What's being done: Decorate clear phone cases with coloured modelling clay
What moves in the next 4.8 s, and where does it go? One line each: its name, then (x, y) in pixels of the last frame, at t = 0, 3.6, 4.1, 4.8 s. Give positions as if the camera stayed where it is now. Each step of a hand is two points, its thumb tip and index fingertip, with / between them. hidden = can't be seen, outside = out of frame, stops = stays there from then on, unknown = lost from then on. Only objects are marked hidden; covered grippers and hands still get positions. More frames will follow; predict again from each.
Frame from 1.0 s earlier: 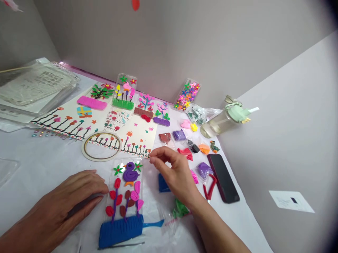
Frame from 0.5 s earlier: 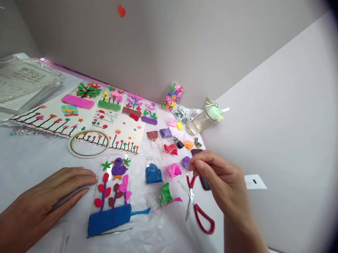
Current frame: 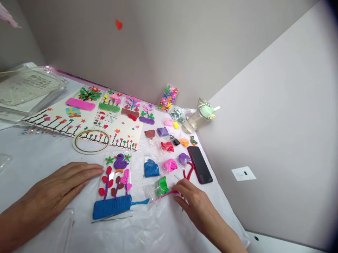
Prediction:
pink clay sculpting tool: (167, 195) (144, 158) (143, 158) (133, 169)
right hand: (179, 195)/(172, 195) (138, 157)/(135, 160) (139, 156)/(135, 160) (133, 163)/(124, 163)

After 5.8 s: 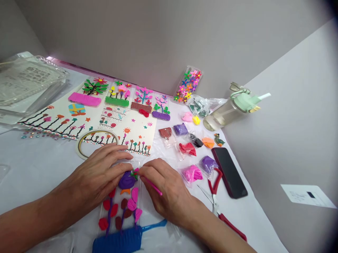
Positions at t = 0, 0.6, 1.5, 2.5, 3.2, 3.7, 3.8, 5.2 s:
pink clay sculpting tool: (148, 182) (154, 177) (153, 175) (152, 173) (149, 176) (146, 183) (149, 178) (153, 185)
left hand: (119, 171)/(133, 171) (123, 172)/(137, 171) (123, 173)/(137, 171) (126, 173)/(135, 166) (125, 174)/(135, 167) (124, 173)/(133, 168) stops
right hand: (148, 179)/(136, 178) (150, 175)/(144, 179) (150, 174)/(142, 177) (149, 172)/(145, 177) (144, 175)/(141, 179) (143, 179)/(140, 186) (144, 176)/(141, 181) (149, 187)/(149, 194)

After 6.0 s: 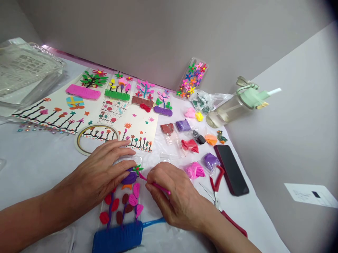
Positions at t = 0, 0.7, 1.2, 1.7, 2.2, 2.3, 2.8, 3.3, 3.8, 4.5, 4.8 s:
pink clay sculpting tool: (154, 183) (154, 182) (155, 174) (150, 179) (149, 180) (149, 181) (146, 181) (148, 182) (146, 186) (149, 175) (150, 174)
right hand: (150, 185)/(149, 193) (151, 183)/(150, 190) (152, 177)/(150, 180) (153, 176)/(142, 178) (152, 179)/(139, 181) (152, 179)/(139, 181) (149, 179)/(137, 182) (151, 181)/(136, 182) (149, 181)/(135, 185) (147, 176)/(141, 179) (148, 176)/(142, 180)

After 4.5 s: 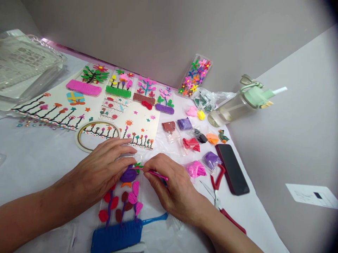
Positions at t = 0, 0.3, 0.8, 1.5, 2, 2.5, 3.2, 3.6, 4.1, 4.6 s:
clear phone case with clay purple duck and flowers: (120, 198) (120, 198) (120, 198) (120, 198) (120, 198) (120, 198) (126, 196) (130, 188) (120, 204) (104, 211)
pink clay sculpting tool: (151, 173) (151, 172) (152, 172) (159, 168) (169, 157) (205, 229) outside stops
left hand: (121, 165)/(136, 166) (120, 164)/(136, 166) (121, 165)/(137, 166) (122, 165)/(136, 165) (113, 164)/(126, 166) (99, 164)/(79, 188) (94, 220)/(100, 193) (82, 252)/(96, 193) (72, 230)/(89, 197) outside/(66, 228)
right hand: (149, 174)/(142, 177) (149, 173)/(144, 178) (149, 173)/(143, 177) (156, 168)/(153, 173) (165, 159)/(159, 159) outside (155, 217)/(144, 189) (152, 188)/(147, 167) (141, 234)/(142, 190) (130, 249)/(134, 209)

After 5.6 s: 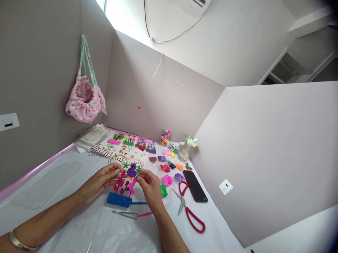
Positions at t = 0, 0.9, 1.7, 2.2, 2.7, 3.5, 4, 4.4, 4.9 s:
clear phone case with clay purple duck and flowers: (125, 185) (125, 186) (130, 180) (129, 176) (125, 171) (127, 175) (128, 179) stops
left hand: (122, 169)/(121, 171) (122, 169)/(122, 170) (123, 169)/(124, 170) (120, 167)/(124, 166) (117, 163)/(121, 161) unknown
right hand: (136, 176)/(135, 174) (139, 174)/(138, 173) (142, 174)/(142, 177) (141, 176)/(139, 175) (133, 183)/(131, 181) (139, 176)/(135, 178) (139, 176)/(136, 180) stops

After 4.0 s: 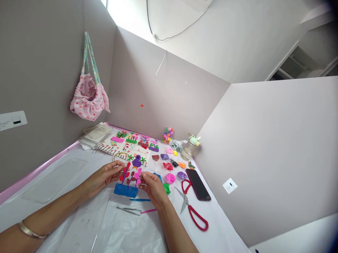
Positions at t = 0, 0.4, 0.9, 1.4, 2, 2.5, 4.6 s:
clear phone case with clay purple duck and flowers: (132, 176) (131, 177) (132, 177) (133, 177) (130, 179) (128, 154) hidden
left hand: (124, 165)/(128, 164) (125, 166)/(128, 167) (125, 165)/(128, 169) (127, 167)/(128, 169) (125, 166)/(124, 171) (122, 145)/(121, 145) unknown

